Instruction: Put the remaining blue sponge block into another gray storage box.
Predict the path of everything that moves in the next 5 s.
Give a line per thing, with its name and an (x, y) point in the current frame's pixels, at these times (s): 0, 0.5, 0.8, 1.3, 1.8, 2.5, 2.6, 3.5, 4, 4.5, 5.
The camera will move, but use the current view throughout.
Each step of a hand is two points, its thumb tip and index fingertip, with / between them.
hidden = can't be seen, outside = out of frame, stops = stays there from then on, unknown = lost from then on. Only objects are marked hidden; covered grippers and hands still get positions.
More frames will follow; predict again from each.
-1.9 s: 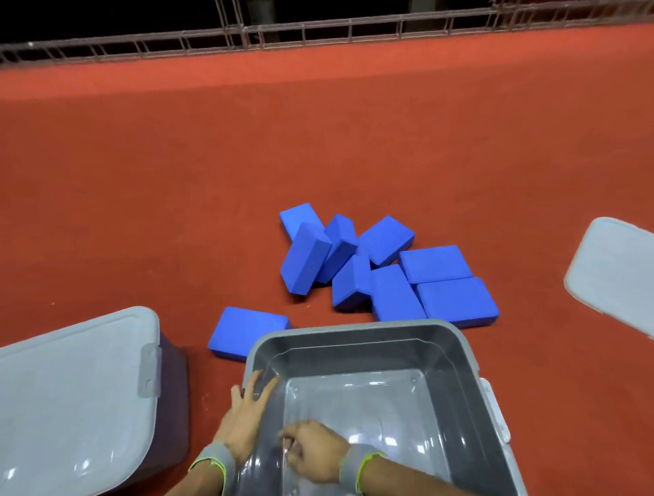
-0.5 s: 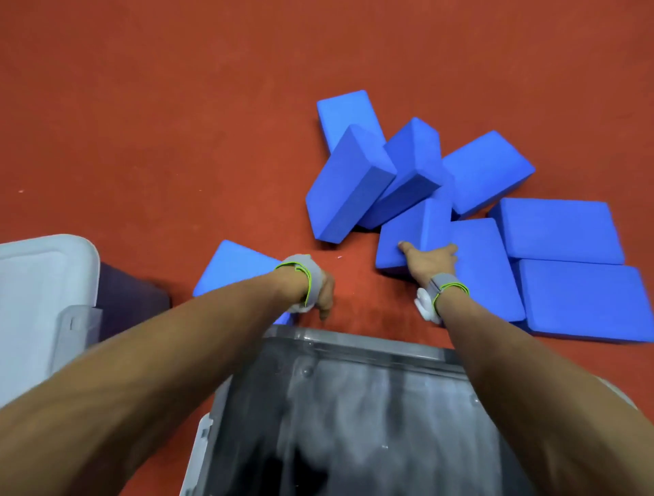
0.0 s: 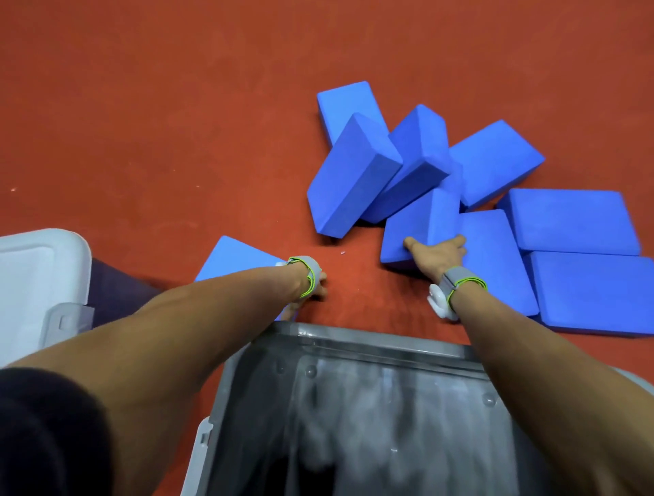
blue sponge block: (228, 281) (214, 280) (275, 242) (338, 449) (305, 475) (310, 426) (309, 420) (301, 403) (300, 403) (295, 389) (294, 398)
blue sponge block: (421, 225) (406, 248) (437, 283) outside outside outside outside (350, 448) (356, 407) (349, 407) (334, 406)
right hand: (407, 241)/(456, 242) (419, 225)/(473, 246) (475, 249)/(528, 256) outside outside outside/(419, 478) (345, 493)/(413, 457) (333, 479)/(379, 407) (354, 414)/(365, 427) (348, 427)/(360, 437) (408, 401)/(404, 381)

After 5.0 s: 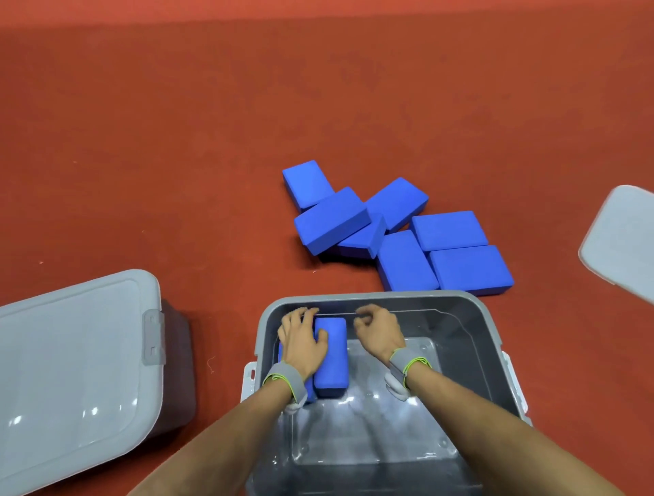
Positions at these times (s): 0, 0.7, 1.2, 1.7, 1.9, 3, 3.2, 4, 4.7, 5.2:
blue sponge block: (294, 358) (282, 354) stops
blue sponge block: (332, 220) (339, 215) (334, 213) (319, 230) (307, 239) (278, 264) (280, 292) (255, 437) (260, 456) (269, 482)
blue sponge block: (406, 263) (406, 263) (403, 265) (384, 272) (379, 268) (389, 255) (402, 279) (394, 398) (360, 417) (359, 418)
left hand: (320, 331)/(316, 311) (354, 242)/(352, 222) (379, 227)/(361, 210) (356, 212)/(333, 211) (323, 219)/(308, 219) (264, 260)/(226, 259) (266, 298)/(222, 298) (270, 465)/(197, 419) (282, 448)/(236, 382) (308, 467)/(265, 393)
right hand: (358, 322)/(356, 316) (431, 263)/(438, 269) (426, 273)/(432, 265) (394, 284)/(404, 288) (388, 276)/(389, 282) (391, 250)/(422, 258) (395, 284)/(418, 290) (380, 458)/(417, 424) (343, 470)/(374, 419) (341, 487)/(367, 413)

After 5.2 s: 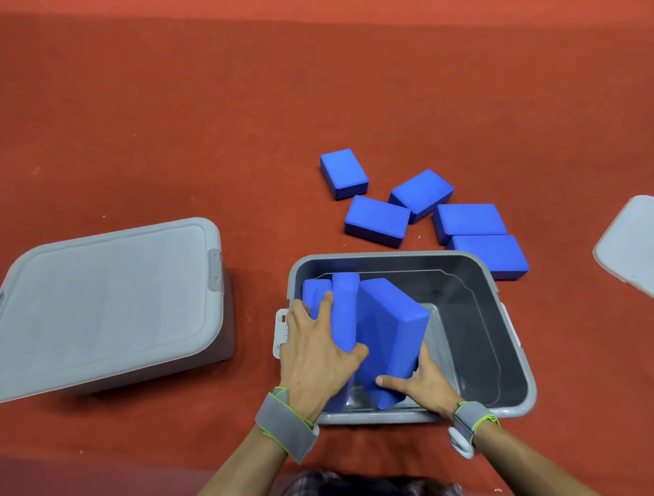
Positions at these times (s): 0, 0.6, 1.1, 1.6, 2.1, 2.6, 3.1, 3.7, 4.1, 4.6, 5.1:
blue sponge block: (333, 348) (325, 353) (315, 367) (327, 363) (316, 349) (329, 361) (321, 362) (325, 351) (331, 348) (334, 348) (341, 353)
blue sponge block: (391, 341) (371, 348) (363, 347) (368, 354) (362, 367) (364, 370) (358, 367) (357, 358) (360, 358) (362, 354) (367, 357)
left hand: (361, 345)/(328, 294) (349, 323)/(324, 307) (323, 350)/(315, 324) (354, 354)/(331, 318) (342, 349)/(313, 304) (356, 363)/(326, 320) (338, 312)/(326, 309) (337, 321)/(328, 303) (342, 327)/(334, 308) (341, 326)/(337, 306) (343, 306)/(338, 293)
right hand: (376, 384)/(399, 338) (375, 347)/(372, 347) (372, 348)/(368, 355) (349, 336)/(368, 340) (366, 350)/(370, 335) (366, 351)/(369, 336) (337, 358)/(339, 326) (348, 364)/(346, 326) (355, 359)/(348, 330) (354, 352)/(354, 302) (350, 337)/(353, 297)

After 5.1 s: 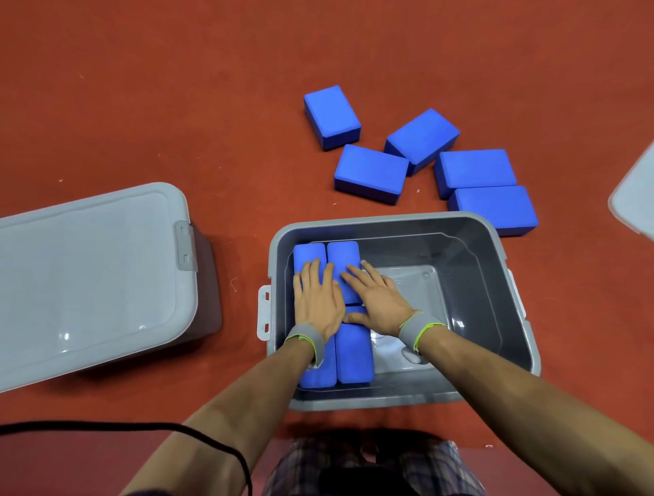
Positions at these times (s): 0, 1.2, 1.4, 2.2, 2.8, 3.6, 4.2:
left hand: (332, 282)/(328, 265) (328, 282)/(324, 264) (338, 272)/(331, 265) (559, 167)/(546, 167) (623, 140)/(599, 139) (540, 176)/(529, 172) (475, 188)/(457, 183)
right hand: (342, 315)/(344, 270) (342, 328)/(343, 279) (350, 316)/(351, 277) (530, 200)/(518, 195) (601, 172)/(592, 162) (566, 207)/(560, 201) (532, 202)/(540, 196)

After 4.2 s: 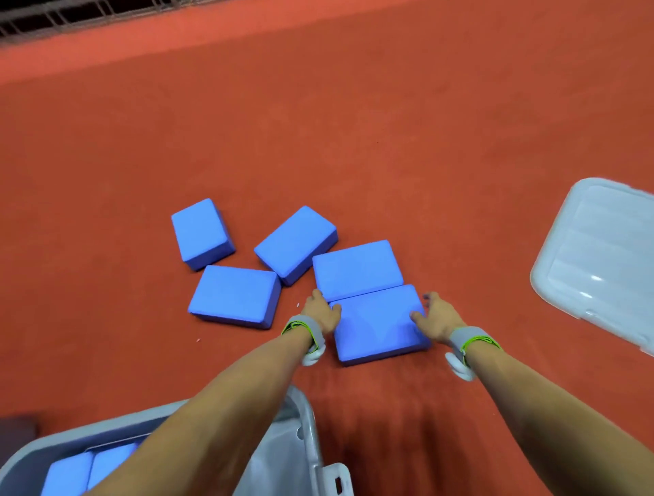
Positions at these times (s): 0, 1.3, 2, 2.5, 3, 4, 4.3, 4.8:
blue sponge block: (357, 269) (342, 254) (96, 272) (18, 446) outside outside outside outside
blue sponge block: (380, 323) (363, 324) (168, 401) outside outside outside outside outside
left hand: (337, 307)/(320, 300) (342, 259)/(312, 273) (58, 324)/(46, 300) outside outside outside outside outside
right hand: (412, 315)/(427, 299) (362, 316)/(411, 294) (112, 425)/(204, 369) outside outside outside outside outside

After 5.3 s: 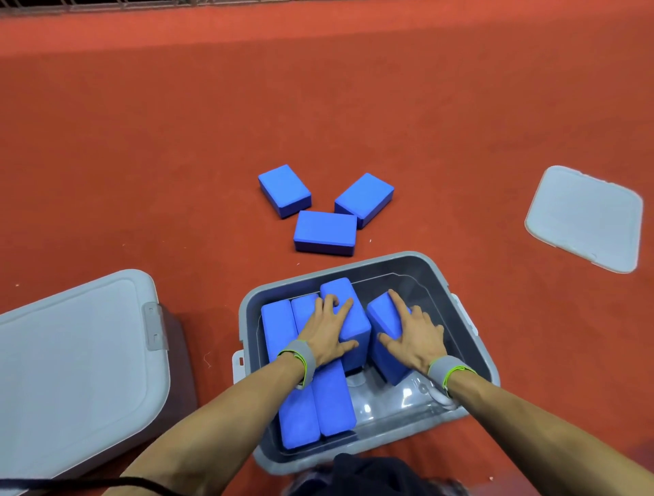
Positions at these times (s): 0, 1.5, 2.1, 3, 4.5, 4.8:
blue sponge block: (393, 336) (365, 374) (362, 386) (366, 383) hidden hidden
left hand: (356, 344)/(347, 301) (321, 334)/(332, 311) (322, 350)/(319, 328) (329, 298)/(324, 310) (319, 212)/(296, 224) (319, 216)/(299, 235)
right hand: (379, 333)/(394, 289) (353, 363)/(374, 314) (341, 380)/(360, 342) (346, 351)/(350, 328) (349, 210)/(360, 211) (349, 208)/(361, 226)

